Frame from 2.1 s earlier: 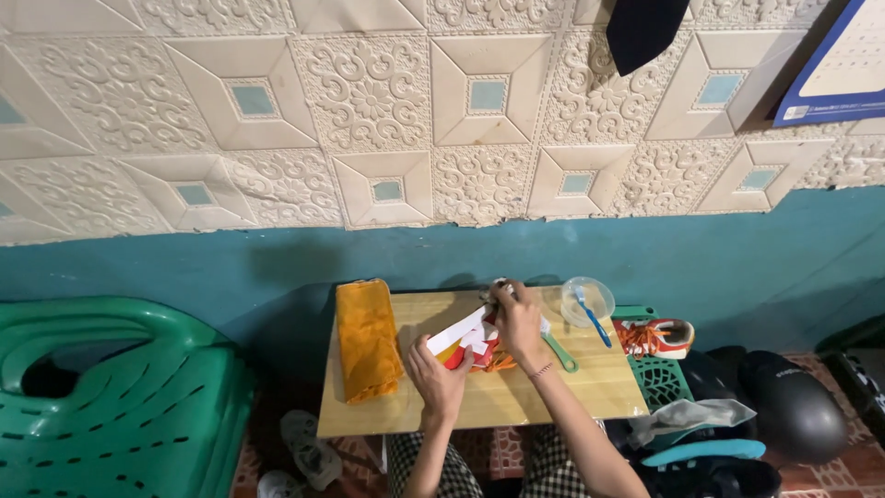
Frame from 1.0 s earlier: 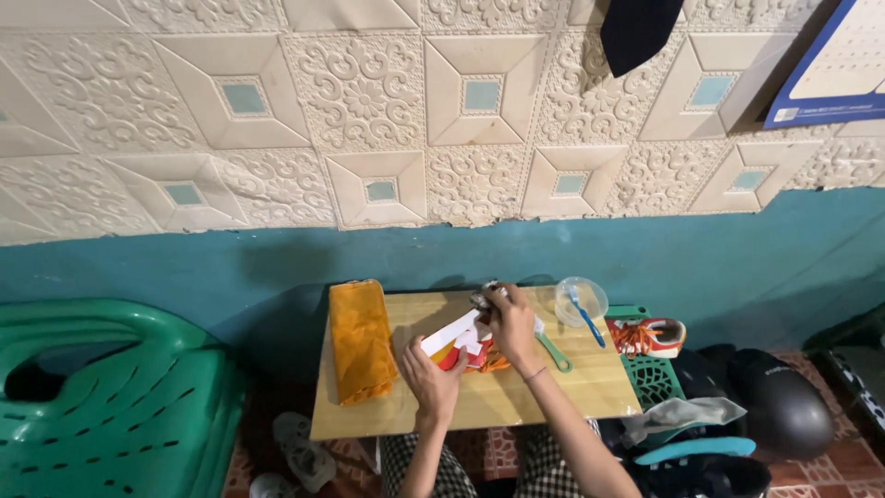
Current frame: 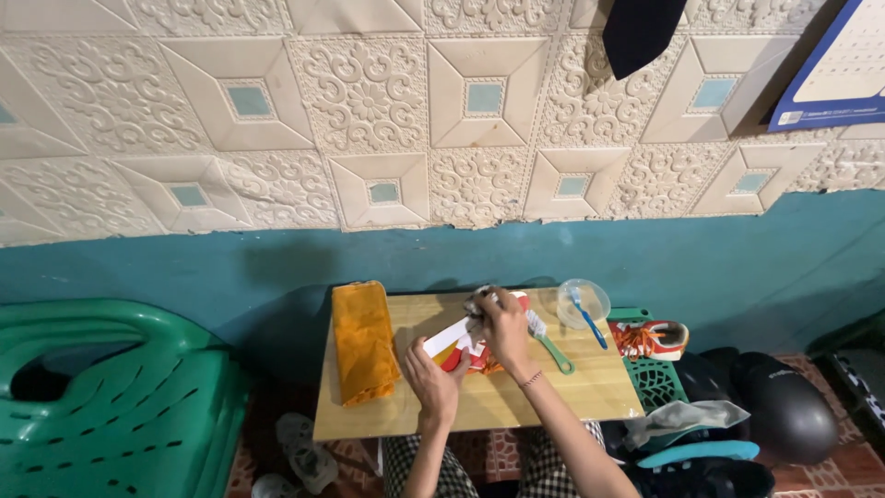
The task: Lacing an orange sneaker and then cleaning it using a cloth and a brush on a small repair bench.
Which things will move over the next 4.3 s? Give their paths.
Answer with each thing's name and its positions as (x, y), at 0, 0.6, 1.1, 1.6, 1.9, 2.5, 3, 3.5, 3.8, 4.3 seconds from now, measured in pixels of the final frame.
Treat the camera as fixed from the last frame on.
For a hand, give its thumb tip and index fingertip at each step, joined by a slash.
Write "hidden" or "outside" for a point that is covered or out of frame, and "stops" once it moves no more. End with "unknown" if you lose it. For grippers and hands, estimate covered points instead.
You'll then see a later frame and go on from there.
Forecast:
dark floral cloth: (478, 307) (485, 302) (491, 298) (483, 301) (498, 288) (487, 299) (486, 301) (496, 293) (491, 301) (486, 303)
right hand: (484, 311)/(475, 296) (500, 311)/(482, 290) (507, 303)/(490, 285) (499, 309)/(483, 290) (515, 289)/(499, 275) (498, 303)/(485, 288) (502, 307)/(486, 287) (512, 299)/(497, 280) (508, 306)/(493, 286) (488, 321)/(484, 293)

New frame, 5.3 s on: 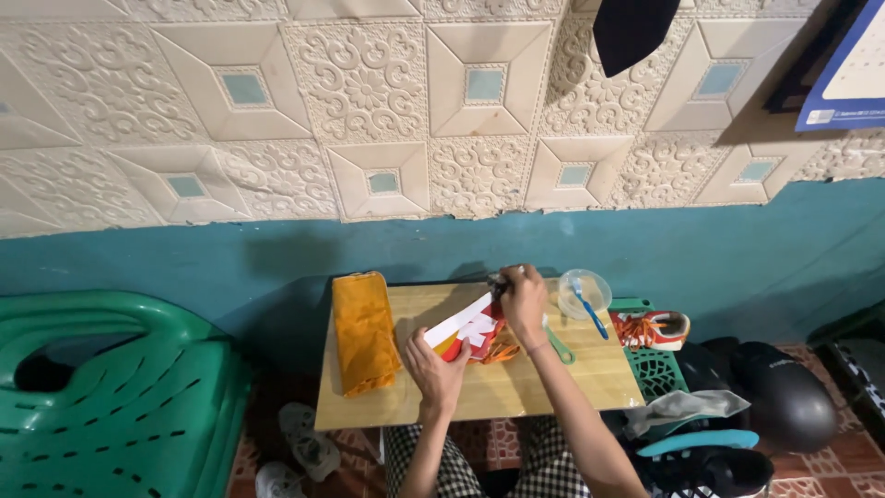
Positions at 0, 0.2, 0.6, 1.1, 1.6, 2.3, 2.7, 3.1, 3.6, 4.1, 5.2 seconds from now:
dark floral cloth: (499, 284) (485, 293) (491, 291) (500, 282) (504, 282) (505, 281) (493, 295) (495, 294) (497, 291) (500, 283) (479, 306)
right hand: (516, 290)/(502, 271) (499, 303)/(484, 286) (507, 298)/(492, 282) (521, 283)/(506, 266) (525, 286)/(509, 267) (527, 285)/(512, 266) (510, 300)/(492, 281) (511, 303)/(495, 280) (515, 295)/(499, 278) (522, 285)/(509, 269) (485, 317)/(474, 308)

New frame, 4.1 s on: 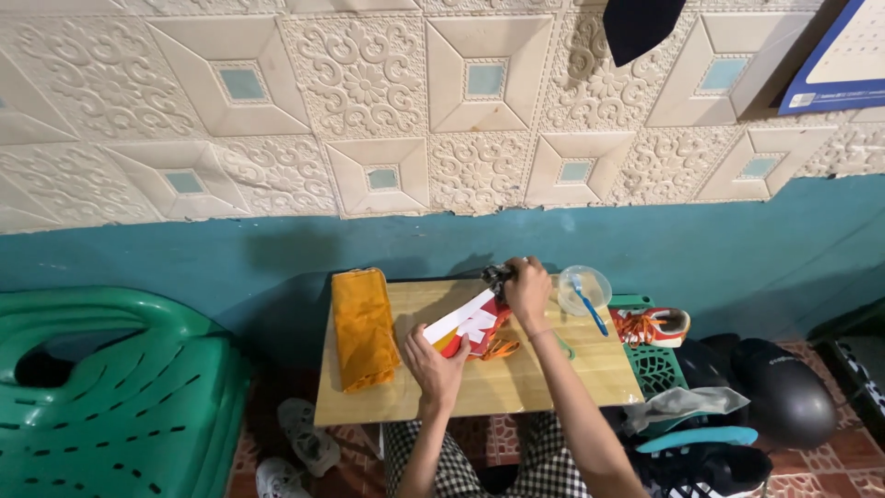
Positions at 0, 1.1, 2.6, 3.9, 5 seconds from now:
red-orange sneaker with orange laces: (472, 326) (463, 338) (465, 345) (471, 331) (470, 329)
dark floral cloth: (498, 278) (477, 300) (452, 314) (480, 299) (481, 284)
left hand: (463, 334)/(424, 325) (467, 342)/(426, 327) (447, 329)/(436, 317) (485, 336)/(470, 306) (486, 336)/(467, 301)
right hand: (520, 280)/(507, 264) (483, 312)/(472, 303) (466, 315)/(448, 309) (486, 316)/(477, 314) (481, 292)/(475, 284)

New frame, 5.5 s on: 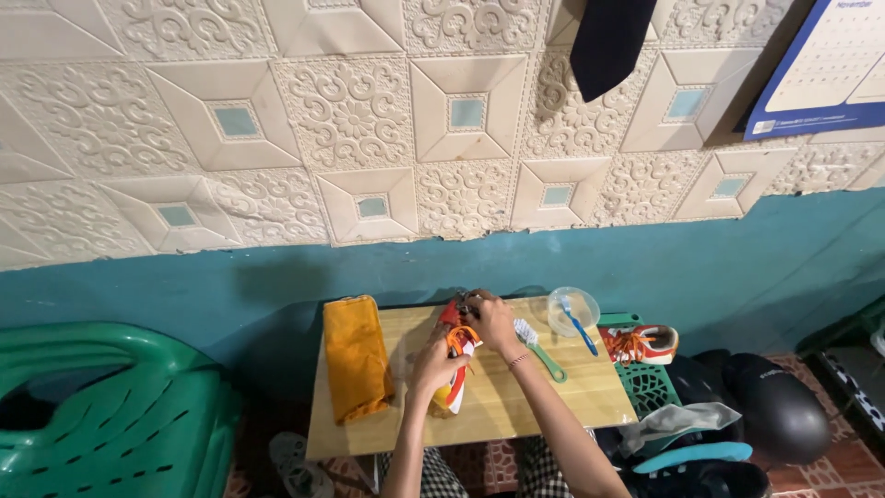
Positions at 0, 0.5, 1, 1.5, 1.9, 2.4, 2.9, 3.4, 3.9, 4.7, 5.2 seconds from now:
dark floral cloth: (466, 304) (468, 304) (468, 304) (469, 311) (460, 299) (449, 308) (452, 310) (444, 313) (454, 298) (474, 319) (472, 300)
right hand: (467, 315)/(464, 306) (462, 313)/(462, 306) (467, 309)/(459, 300) (468, 321)/(461, 316) (457, 301)/(449, 296) (448, 311)/(444, 307) (449, 314)/(444, 307) (437, 318)/(436, 312) (458, 297)/(455, 294) (476, 319)/(476, 308) (477, 297)/(478, 285)

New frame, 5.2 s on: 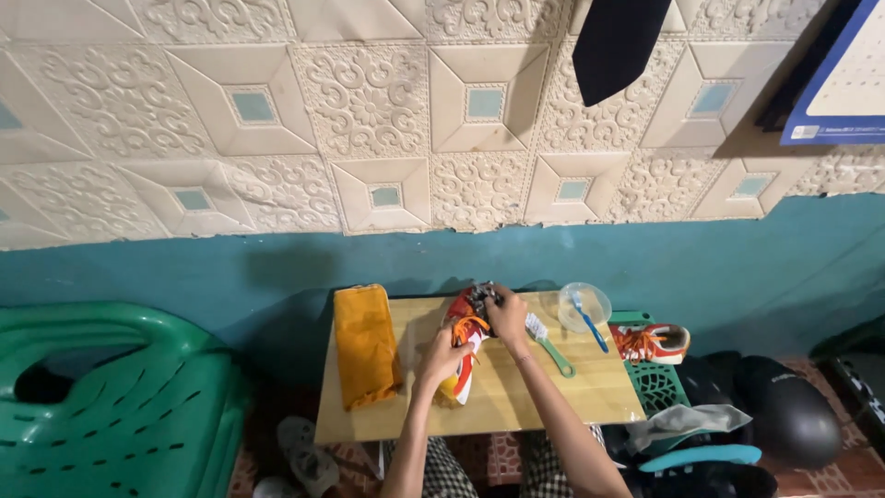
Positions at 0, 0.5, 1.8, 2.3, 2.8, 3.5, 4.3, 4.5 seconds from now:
dark floral cloth: (483, 299) (485, 292) (486, 309) (479, 299) (487, 325) (474, 296) (468, 301) (471, 307)
right hand: (488, 296)/(489, 284) (493, 289)/(491, 278) (486, 314)/(485, 301) (479, 295)/(476, 285) (488, 326)/(486, 316) (475, 302)/(472, 292) (468, 302)/(465, 292) (470, 309)/(468, 300)

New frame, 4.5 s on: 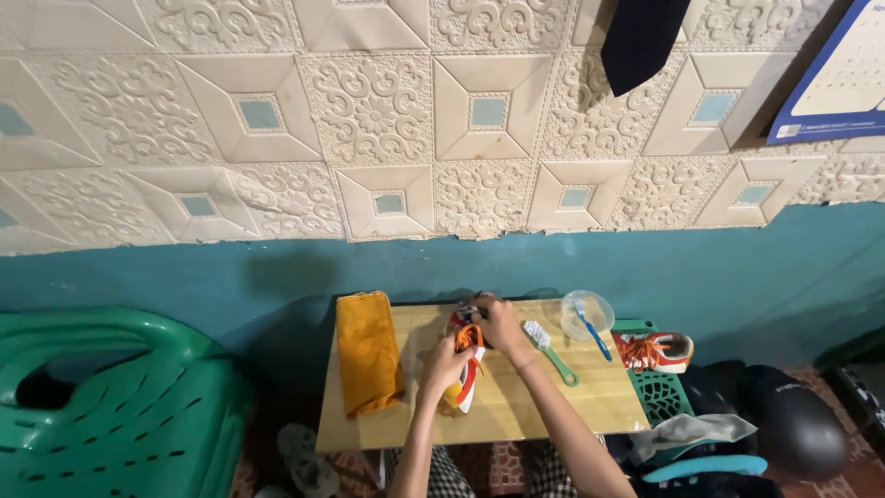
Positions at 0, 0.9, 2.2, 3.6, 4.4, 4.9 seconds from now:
red-orange sneaker with orange laces: (467, 350) (466, 350) (464, 363) (468, 346) (559, 295) (658, 297)
dark floral cloth: (472, 310) (489, 332) (438, 309) (393, 334) stops
left hand: (482, 349)/(468, 331) (483, 344)/(464, 323) (381, 317)/(378, 316) (468, 297)/(458, 299) (509, 281)/(479, 274) (621, 295)/(574, 278)
right hand: (471, 311)/(469, 303) (482, 320)/(479, 314) (452, 268)/(455, 259) (446, 403)/(485, 340) (645, 280)/(639, 278) (756, 279)/(742, 281)

